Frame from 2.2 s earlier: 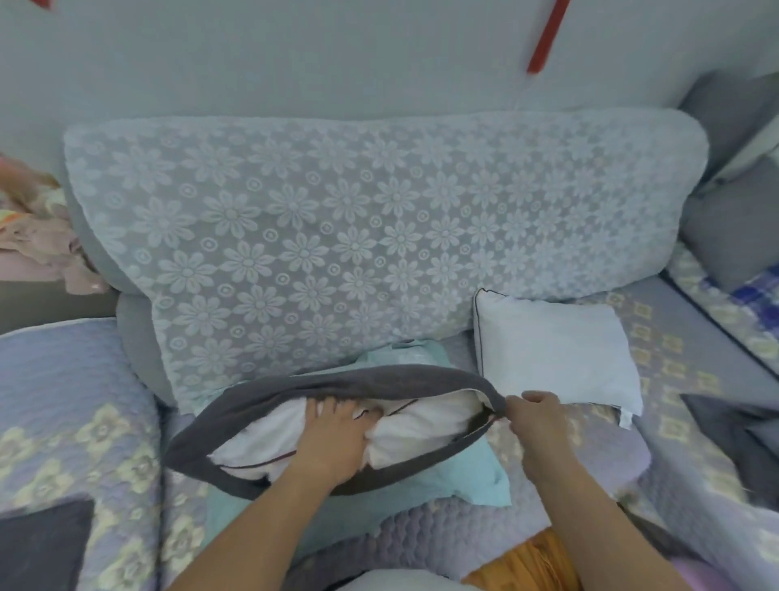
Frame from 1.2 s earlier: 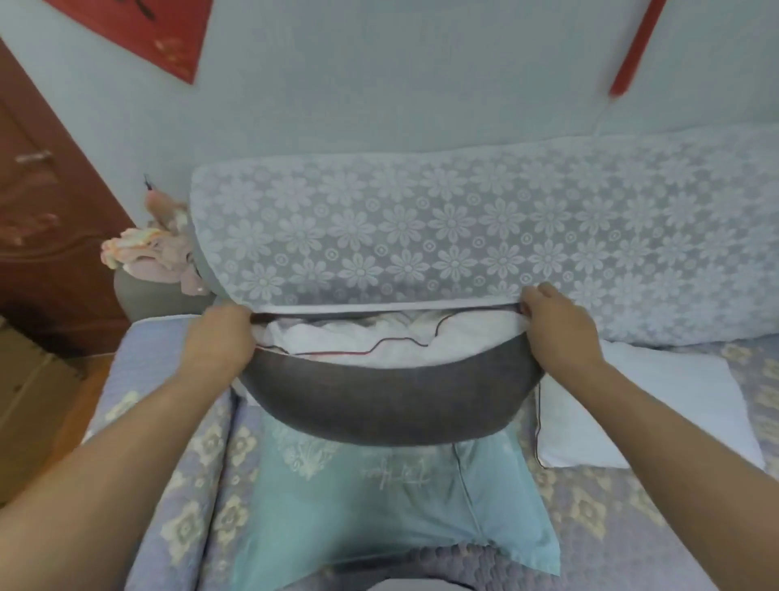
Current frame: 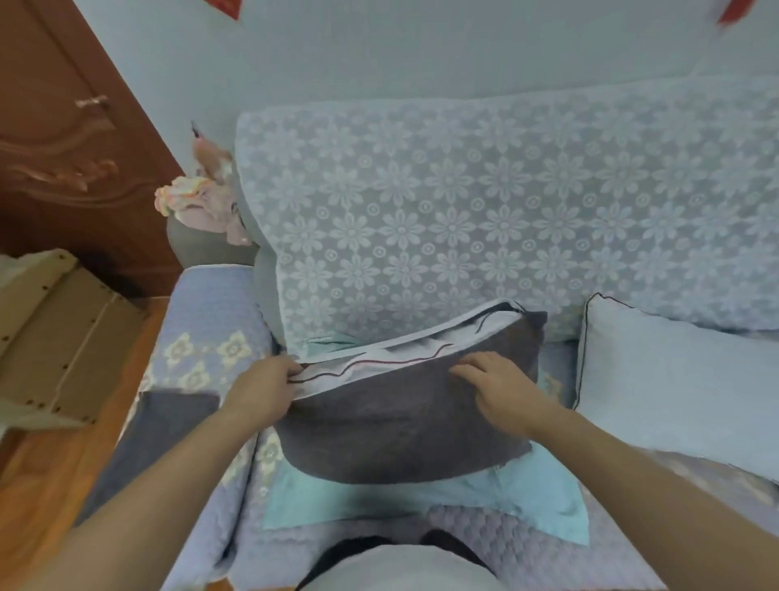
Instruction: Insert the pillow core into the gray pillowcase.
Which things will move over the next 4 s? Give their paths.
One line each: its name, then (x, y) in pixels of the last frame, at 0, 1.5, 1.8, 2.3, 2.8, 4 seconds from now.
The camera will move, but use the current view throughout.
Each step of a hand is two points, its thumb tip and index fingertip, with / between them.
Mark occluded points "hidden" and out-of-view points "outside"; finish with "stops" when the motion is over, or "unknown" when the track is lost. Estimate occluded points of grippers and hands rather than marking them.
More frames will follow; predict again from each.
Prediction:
pillow in gray zippered pillowcase: (408, 414) (349, 437) (355, 423) (348, 415) (349, 423) (349, 430)
left hand: (290, 384)/(302, 375) (262, 439)/(235, 446) (259, 427)/(243, 432) (238, 439)/(245, 418) (238, 439)/(241, 440) (243, 445)/(227, 453)
right hand: (485, 393)/(458, 373) (365, 413)/(370, 412) (259, 426)/(252, 422) (252, 457)/(236, 443) (239, 433)/(244, 435) (244, 440)/(244, 429)

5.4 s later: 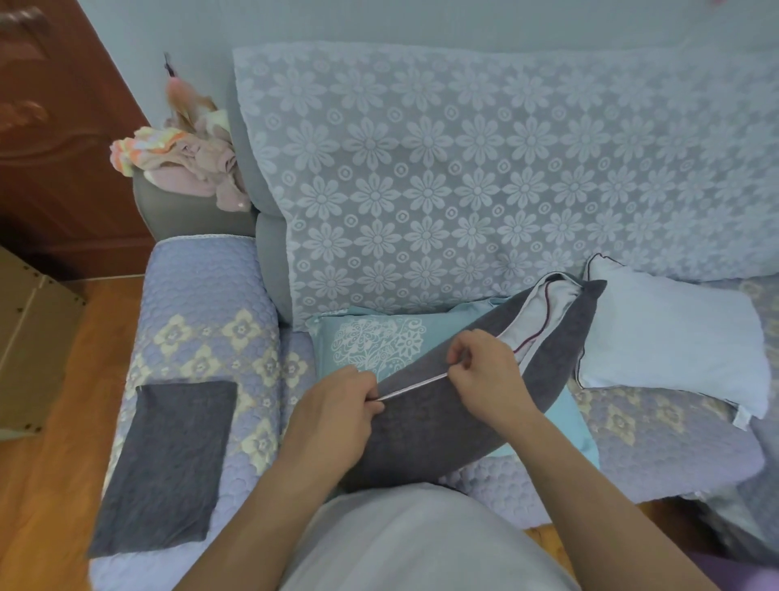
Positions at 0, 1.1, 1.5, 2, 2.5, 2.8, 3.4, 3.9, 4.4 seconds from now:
pillow in gray zippered pillowcase: (456, 408) (449, 399) (458, 416) (462, 395) (458, 401) (449, 396) (449, 397) (448, 393) (451, 386)
left hand: (379, 393)/(368, 404) (396, 388)/(390, 393) (474, 372)/(463, 378) (460, 360)/(450, 365) (453, 390)/(439, 393) (439, 372)/(424, 376) (443, 375)/(429, 380) (442, 374)/(431, 376) (434, 376)/(421, 377)
right hand: (461, 368)/(449, 365) (517, 361)/(516, 357) (490, 366)/(490, 360) (515, 342)/(514, 337) (520, 393)/(528, 376) (489, 359)/(495, 354) (486, 360)/(489, 366) (491, 359)/(481, 358) (576, 329)/(570, 323)

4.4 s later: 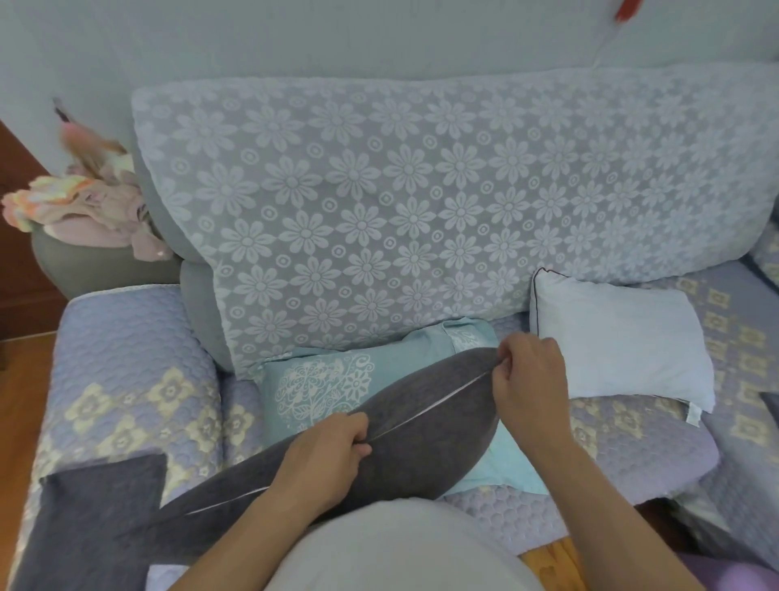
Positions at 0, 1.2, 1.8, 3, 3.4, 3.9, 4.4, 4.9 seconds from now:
pillow in gray zippered pillowcase: (383, 451) (383, 342) (416, 390) stops
white pillow core with red piping: (624, 339) (624, 339) (624, 339) hidden (477, 273) outside stops
empty gray pillowcase: (91, 524) (91, 524) (91, 524) (91, 524) (91, 524) (91, 524) (79, 557) outside
left hand: (367, 439)/(352, 444) (365, 423)/(366, 383) (524, 383)/(518, 367) unknown
right hand: (510, 370)/(503, 366) (467, 401)/(470, 383) (603, 385)/(602, 394) unknown

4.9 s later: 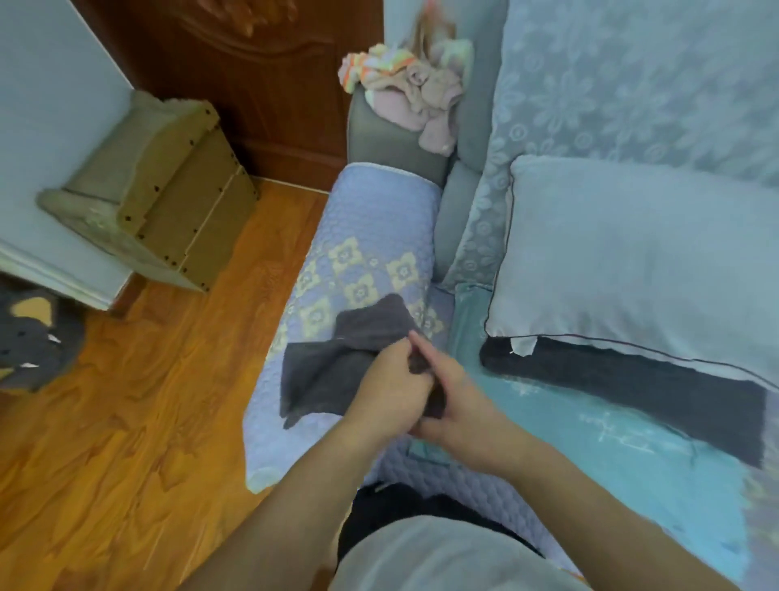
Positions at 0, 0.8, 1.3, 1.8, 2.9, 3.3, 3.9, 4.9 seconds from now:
empty gray pillowcase: (347, 363) outside outside outside (685, 532) outside outside outside
left hand: (434, 370)/(441, 369) (601, 250)/(635, 252) outside outside outside outside outside outside
right hand: (410, 417)/(408, 338) outside outside outside outside outside outside outside

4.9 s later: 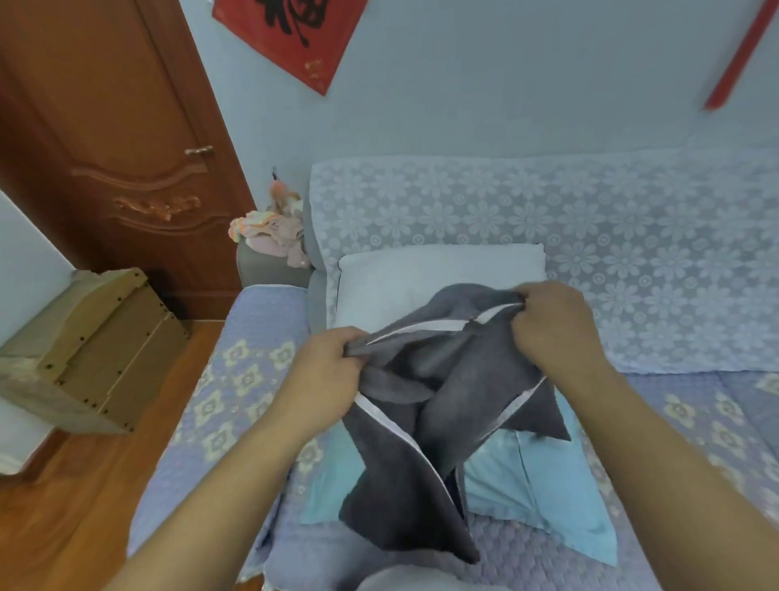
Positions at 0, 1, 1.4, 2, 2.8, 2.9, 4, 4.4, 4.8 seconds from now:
white pillow core with red piping: (432, 274) (432, 274) (432, 274) (432, 274) (432, 274) (432, 274) (393, 300) (442, 287) (488, 295)
empty gray pillowcase: (432, 402) (427, 414) (419, 422) (417, 406) (356, 442) (343, 441) (258, 388) (302, 365) (351, 373)
left hand: (359, 353)/(376, 362) (396, 359)/(408, 362) (368, 333)/(387, 336) (405, 344)/(413, 348) (341, 407)/(363, 409) (329, 403)/(348, 410) (252, 358)/(267, 364) (285, 332)/(313, 336) (344, 343)/(361, 353)
right hand: (528, 316)/(509, 310) (428, 326)/(415, 332) (412, 408)/(423, 398) (426, 351)/(431, 351) (363, 405)/(356, 400) (351, 409)/(343, 402) (365, 263)/(374, 261) (438, 197)/(441, 212) (494, 183)/(494, 199)

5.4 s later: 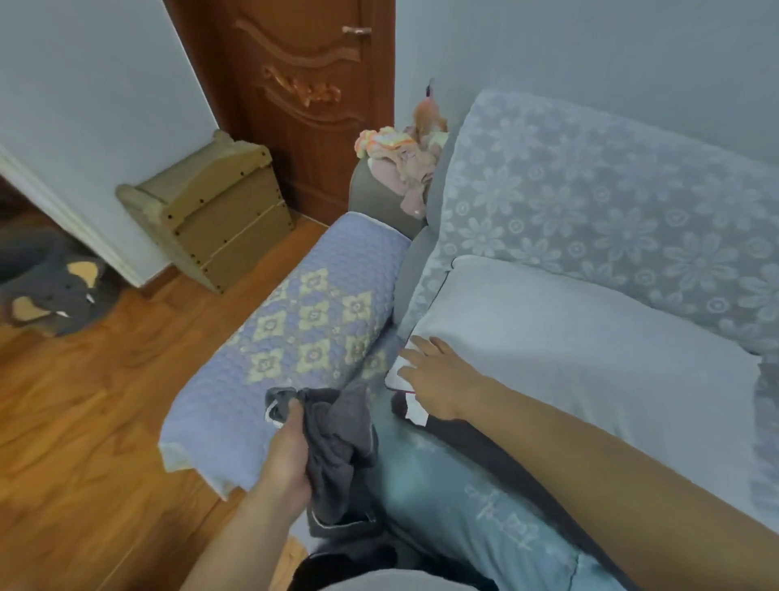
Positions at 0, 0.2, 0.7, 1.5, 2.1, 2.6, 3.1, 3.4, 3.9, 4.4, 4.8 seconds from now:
white pillow core with red piping: (590, 366) (590, 366) (595, 368) (600, 383) (603, 392) (598, 395) (600, 393) (595, 394) (601, 391) stops
empty gray pillowcase: (338, 451) (326, 444) (343, 431) (390, 423) (392, 418) (392, 433) (384, 426) (395, 428) (386, 427) (394, 422) (400, 427)
left hand: (300, 398)/(334, 409) (314, 403)/(282, 381) (325, 389)/(338, 385) (375, 424)/(409, 358) (381, 386)/(405, 386) (407, 352)/(432, 372) (383, 363)/(371, 359) (409, 349)/(405, 360) (390, 371)/(390, 360) (385, 401)/(405, 358) (395, 387)/(453, 348)
right hand: (424, 387)/(404, 367) (411, 384)/(385, 355) (424, 364)/(428, 354) (432, 378)/(421, 366) (432, 372)/(418, 349) (421, 391)/(403, 365) (432, 384)/(427, 370) (426, 387)/(422, 372) (429, 384)/(422, 370) (431, 381)/(421, 387) (442, 381)/(431, 366)

